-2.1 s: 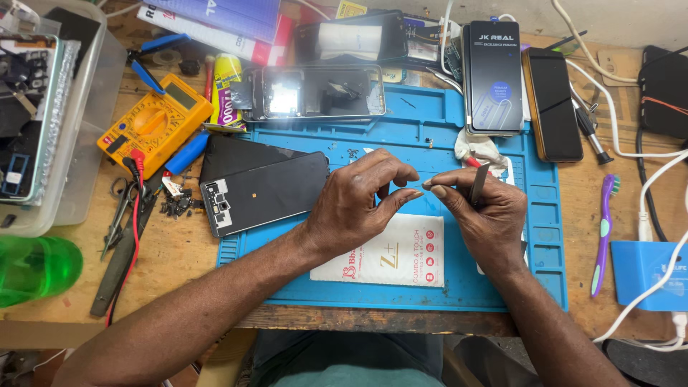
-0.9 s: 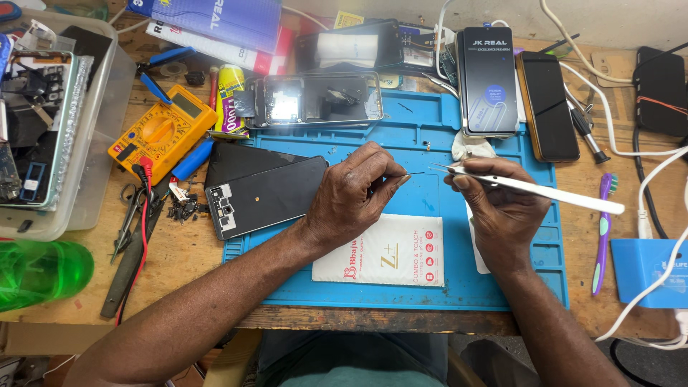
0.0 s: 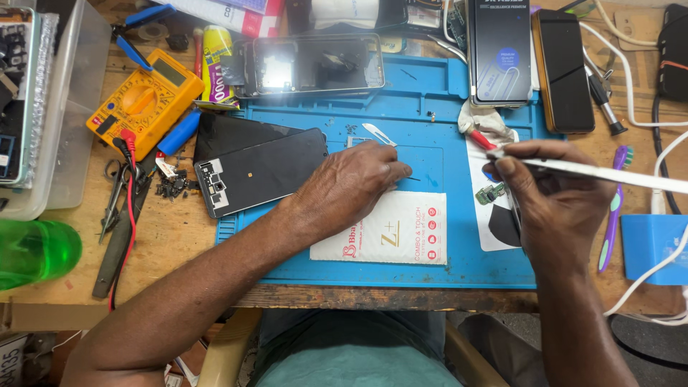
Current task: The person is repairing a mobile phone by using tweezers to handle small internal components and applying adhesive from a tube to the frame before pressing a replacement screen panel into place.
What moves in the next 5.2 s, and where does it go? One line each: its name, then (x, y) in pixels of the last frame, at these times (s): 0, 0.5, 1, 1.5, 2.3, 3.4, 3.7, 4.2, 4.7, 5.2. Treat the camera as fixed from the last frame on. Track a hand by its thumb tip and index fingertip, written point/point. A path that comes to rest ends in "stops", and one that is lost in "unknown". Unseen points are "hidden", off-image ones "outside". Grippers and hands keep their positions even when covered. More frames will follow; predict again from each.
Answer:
metal tweezers: (589, 171) (544, 183) (512, 162) (511, 162) (504, 165) (504, 162) (504, 161) (507, 157) (514, 159) (511, 161)
white Z+ paper packet: (380, 228) (380, 228) (383, 230) (395, 240) (402, 245) stops
left hand: (395, 183)/(402, 177) (386, 187)/(403, 174) (413, 231)/(388, 194) (422, 243)/(380, 200) (421, 242)/(383, 197) (420, 242)/(383, 197) (421, 241)/(384, 197) (421, 241)/(386, 195) (427, 239)/(391, 195) (428, 239)/(394, 194)
right hand: (503, 160)/(511, 155) (468, 179)/(472, 165) (447, 166)/(451, 154) (447, 167)/(452, 158) (438, 173)/(445, 164) (443, 169)/(448, 162) (443, 169)/(449, 163) (444, 165)/(449, 159) (455, 167)/(459, 157) (449, 169)/(460, 152)

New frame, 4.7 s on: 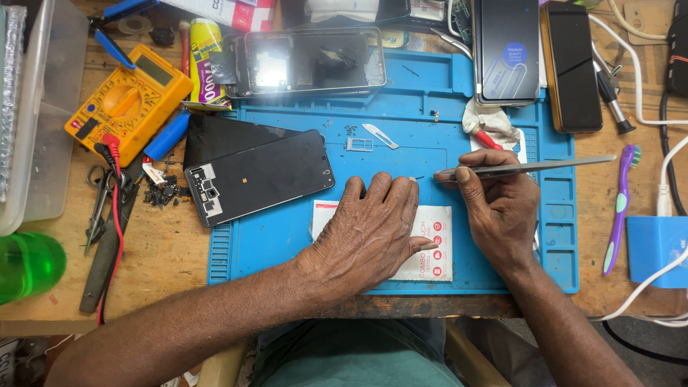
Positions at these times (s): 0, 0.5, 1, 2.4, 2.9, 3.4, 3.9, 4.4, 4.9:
metal tweezers: (525, 168) (521, 169) (520, 164) (509, 140) stops
left hand: (431, 249)/(394, 202) (432, 249)/(397, 201) (433, 251)/(398, 202) (429, 243)/(398, 200) (427, 243)/(399, 198) (412, 236)/(406, 185) stops
right hand: (461, 173)/(466, 162) (455, 175)/(467, 158) (454, 177)/(470, 154) (446, 165)/(459, 145) stops

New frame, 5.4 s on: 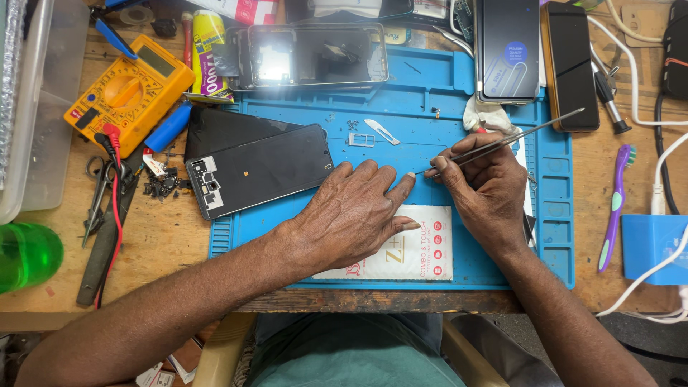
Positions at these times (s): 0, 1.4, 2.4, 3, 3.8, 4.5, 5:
metal tweezers: (505, 141) (494, 145) stops
tiny thin black strip: (418, 173) (410, 178) stops
left hand: (411, 230)/(407, 183) (403, 231)/(398, 187) (404, 235)/(398, 187) (401, 235)/(392, 192) (402, 231)/(395, 191) stops
right hand: (444, 163)/(458, 150) (432, 172)/(446, 157) (430, 173)/(443, 159) (431, 175)/(444, 159) (431, 171)/(442, 153) stops

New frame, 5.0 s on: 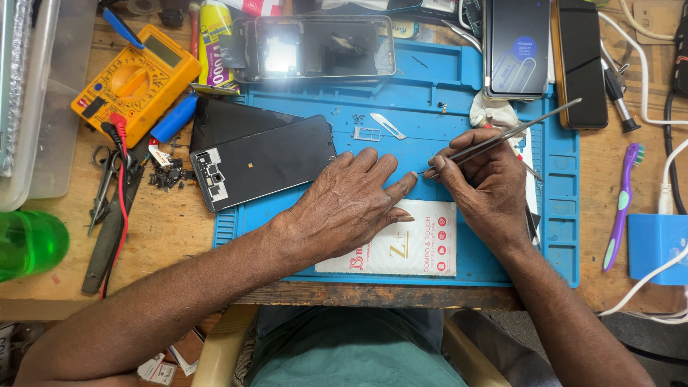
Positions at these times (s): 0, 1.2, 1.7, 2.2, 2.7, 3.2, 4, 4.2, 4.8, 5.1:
metal tweezers: (502, 137) (526, 133) (524, 133) (521, 134) (525, 135) (525, 134) (523, 135) (522, 135) (514, 134) (513, 133)
tiny thin black strip: (419, 173) (428, 160) (424, 161) (425, 162) (426, 162) (427, 168) stops
left hand: (406, 222)/(407, 181) (427, 229)/(418, 172) (425, 227)/(414, 176) (424, 228)/(415, 177) (424, 227)/(416, 176) (423, 229)/(413, 188) (424, 227)/(416, 183) (423, 227)/(416, 183) (424, 228)/(415, 181) (423, 226)/(418, 177)
right hand: (444, 163)/(455, 147) (459, 155)/(475, 139) (456, 157)/(472, 137) (455, 156)/(470, 138) (458, 155)/(473, 137) (458, 156)/(473, 136) (456, 157)/(471, 140) (457, 157)/(471, 138) (451, 159)/(464, 142) (450, 159)/(464, 142)

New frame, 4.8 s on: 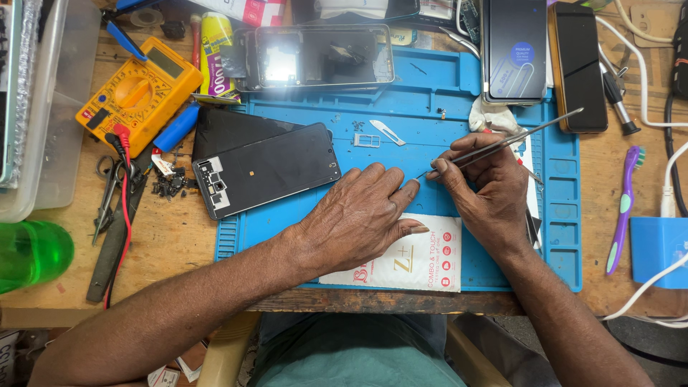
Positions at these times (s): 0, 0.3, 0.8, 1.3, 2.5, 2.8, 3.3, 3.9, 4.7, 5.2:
metal tweezers: (505, 142) (505, 140) (522, 142) (536, 213) (545, 182) (517, 174) (517, 167) (515, 160) (512, 144) (510, 143)
right hand: (445, 167)/(458, 149) (444, 167)/(457, 150) (468, 154)/(485, 144) (493, 203)/(501, 187) (471, 185)/(486, 170) (456, 178)/(470, 166) (452, 177)/(471, 161) (453, 174)/(470, 159) (454, 169)/(468, 149) (453, 168)/(466, 148)

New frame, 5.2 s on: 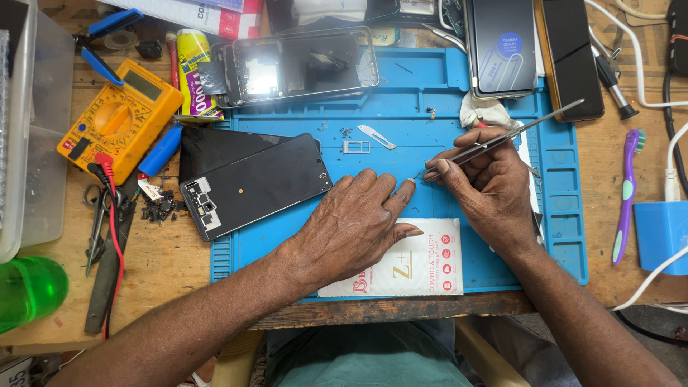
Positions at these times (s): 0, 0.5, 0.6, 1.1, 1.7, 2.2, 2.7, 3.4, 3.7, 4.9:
metal tweezers: (503, 137) (510, 135) (510, 134) (506, 137) (508, 136) (467, 149) (473, 185) (473, 185) (473, 185) hidden
tiny thin black strip: (417, 176) (417, 177) (418, 176) (418, 176) (417, 176) (408, 183) (406, 186) hidden hidden hidden
black phone screen panel with silver end: (255, 187) (255, 187) (255, 187) (255, 187) (255, 187) (255, 187) (255, 187) (255, 187) (262, 196) (382, 232)
left hand: (417, 239)/(407, 189) (417, 237)/(408, 187) (417, 237)/(407, 187) (418, 237)/(408, 189) (416, 239)/(407, 190) (402, 213)/(403, 189) (387, 183)/(393, 179) (304, 147)/(296, 105) (274, 238)/(260, 151) (388, 178)/(386, 160)
right hand: (447, 166)/(459, 144) (454, 161)/(466, 140) (454, 161)/(467, 140) (449, 165)/(461, 143) (450, 163)/(464, 143) (465, 195)/(480, 147) (425, 199)/(420, 177) (522, 133)/(526, 128) (493, 128)/(499, 124) (423, 168)/(421, 163)

